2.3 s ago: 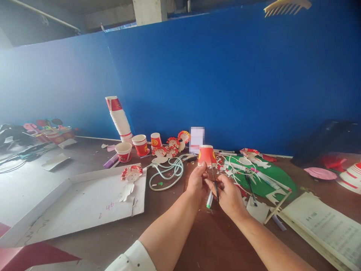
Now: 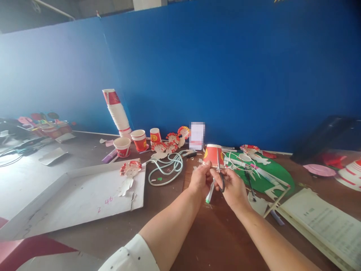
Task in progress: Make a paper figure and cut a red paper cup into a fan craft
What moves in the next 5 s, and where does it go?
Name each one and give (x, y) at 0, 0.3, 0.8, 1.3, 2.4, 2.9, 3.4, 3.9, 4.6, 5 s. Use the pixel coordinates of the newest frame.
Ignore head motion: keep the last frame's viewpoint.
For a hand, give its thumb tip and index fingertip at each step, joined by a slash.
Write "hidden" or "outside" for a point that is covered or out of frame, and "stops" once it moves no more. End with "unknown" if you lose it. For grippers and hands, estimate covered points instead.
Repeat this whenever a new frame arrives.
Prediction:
red paper cup with yellow emblem: (214, 155) (214, 155) (214, 155) (207, 151) (207, 152) (212, 154) stops
black-handled scissors: (220, 173) (222, 173) (222, 174) (213, 180) (213, 180) (216, 178) (218, 174) (219, 175) (222, 173) (222, 173)
left hand: (211, 160)/(208, 170) (212, 161)/(208, 169) (210, 160)/(206, 167) (205, 156)/(200, 165) (205, 158)/(202, 167) (211, 160)/(207, 168) (213, 161)/(211, 167) (215, 162)/(211, 169) (212, 161)/(213, 167) (207, 159)/(205, 166)
right hand: (212, 170)/(216, 176) (213, 170)/(219, 178) (214, 171)/(217, 173) (206, 180)/(209, 179) (207, 179)/(212, 182) (208, 176)/(214, 181) (209, 172)/(214, 176) (210, 171)/(214, 175) (213, 168)/(219, 178) (214, 170)/(218, 175)

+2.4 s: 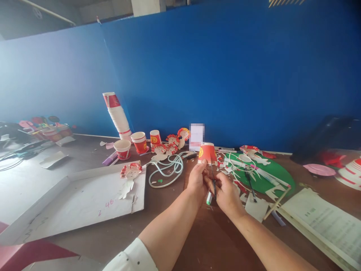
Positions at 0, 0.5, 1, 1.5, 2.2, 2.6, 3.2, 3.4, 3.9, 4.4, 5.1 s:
red paper cup with yellow emblem: (207, 153) (212, 156) (215, 156) (215, 157) (215, 157) (214, 155) (207, 153) (208, 153) (207, 152) stops
black-handled scissors: (214, 181) (216, 179) (218, 175) (219, 176) (222, 174) (223, 174) (213, 181) (213, 182) (214, 182) stops
left hand: (205, 159)/(202, 168) (211, 162)/(208, 169) (213, 162)/(211, 169) (215, 163)/(211, 170) (212, 162)/(213, 168) (207, 160)/(205, 167) (203, 157)/(201, 166) (203, 157)/(201, 166) (203, 157)/(201, 167) (207, 158)/(202, 154) (207, 159)/(204, 161)
right hand: (207, 180)/(212, 183) (208, 177)/(215, 182) (209, 174)/(214, 177) (210, 172)/(214, 176) (213, 169)/(219, 179) (214, 172)/(218, 176) (206, 182)/(210, 181) (207, 181)/(210, 181) (207, 180)/(212, 183) (206, 179)/(209, 180) (208, 178)/(212, 182)

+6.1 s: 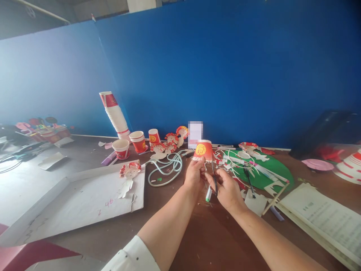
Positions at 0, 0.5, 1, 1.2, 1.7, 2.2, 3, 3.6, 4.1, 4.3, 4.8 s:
red paper cup with yellow emblem: (204, 151) (208, 152) (210, 153) (210, 154) (210, 153) (208, 151) (204, 150) (204, 150) (208, 152) stops
black-handled scissors: (214, 178) (217, 175) (219, 173) (221, 173) (222, 172) (217, 174) (212, 180) (212, 180) (214, 176) stops
left hand: (205, 156)/(201, 162) (209, 158)/(207, 161) (211, 159)/(207, 164) (212, 160)/(207, 166) (211, 160)/(206, 164) (207, 157)/(202, 164) (205, 155)/(201, 162) (205, 155)/(201, 163) (209, 158)/(205, 164) stops
right hand: (207, 176)/(215, 182) (209, 173)/(214, 177) (210, 171)/(215, 175) (211, 170)/(217, 175) (212, 170)/(219, 176) (208, 173)/(212, 175) (205, 178)/(210, 181) (206, 178)/(212, 181) (206, 175)/(213, 179) stops

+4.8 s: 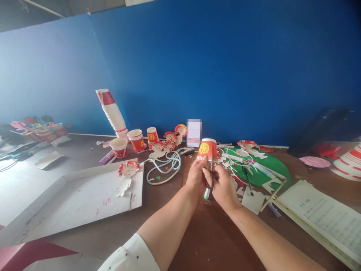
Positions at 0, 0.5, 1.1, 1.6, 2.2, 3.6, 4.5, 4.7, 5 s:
red paper cup with yellow emblem: (208, 150) (210, 151) (210, 152) (211, 151) (207, 151) (199, 147) (203, 148) stops
black-handled scissors: (212, 174) (215, 171) (216, 169) (218, 168) (217, 169) (208, 178) stops
left hand: (206, 156)/(204, 163) (209, 157)/(207, 163) (210, 158)/(208, 163) (208, 157)/(210, 165) (201, 155)/(198, 159) (196, 152)/(196, 159) (201, 153)/(201, 162) stops
right hand: (204, 172)/(210, 175) (207, 168)/(213, 172) (207, 167)/(212, 172) (209, 165)/(215, 173) (208, 167)/(215, 174) (203, 178)/(206, 176) (205, 176)/(207, 176) stops

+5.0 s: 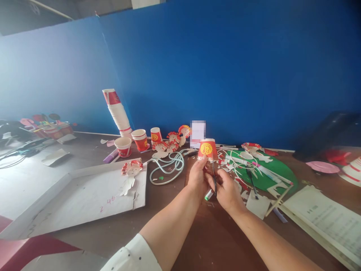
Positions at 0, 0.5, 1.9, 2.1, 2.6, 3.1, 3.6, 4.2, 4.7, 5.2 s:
red paper cup with yellow emblem: (208, 150) (212, 151) (215, 154) (214, 154) (212, 154) (211, 153) (208, 152) (205, 146) (206, 149) (208, 151)
black-handled scissors: (214, 179) (217, 175) (223, 172) (223, 171) (226, 169) (226, 168) (222, 171) (219, 176) stops
left hand: (205, 155)/(204, 164) (209, 156)/(207, 166) (214, 159)/(213, 166) (213, 159)/(211, 166) (213, 159)/(210, 163) (211, 158)/(208, 161) (208, 156)/(206, 157) (204, 152)/(207, 155) (209, 156)/(206, 152) (204, 154)/(205, 152)
right hand: (208, 177)/(214, 181) (209, 174)/(214, 178) (214, 167)/(218, 174) (214, 167)/(220, 176) (219, 167)/(222, 176) (219, 168)/(225, 177) (214, 170)/(218, 174) (210, 175)/(214, 177) stops

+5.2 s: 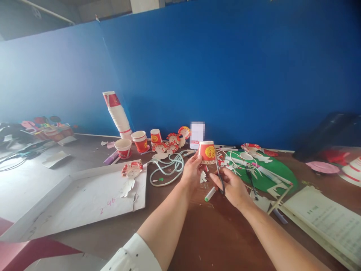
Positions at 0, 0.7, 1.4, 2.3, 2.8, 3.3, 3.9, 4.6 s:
red paper cup with yellow emblem: (208, 152) (205, 153) (200, 154) stops
left hand: (203, 155)/(204, 153) (203, 153)/(204, 152) (201, 154)/(199, 151) stops
right hand: (211, 176)/(214, 176) (210, 179)/(212, 177) (208, 180)/(211, 180) (208, 180)/(212, 180) (206, 182)/(210, 182) (207, 181)/(209, 181) (207, 180)/(210, 182) (207, 180)/(212, 183)

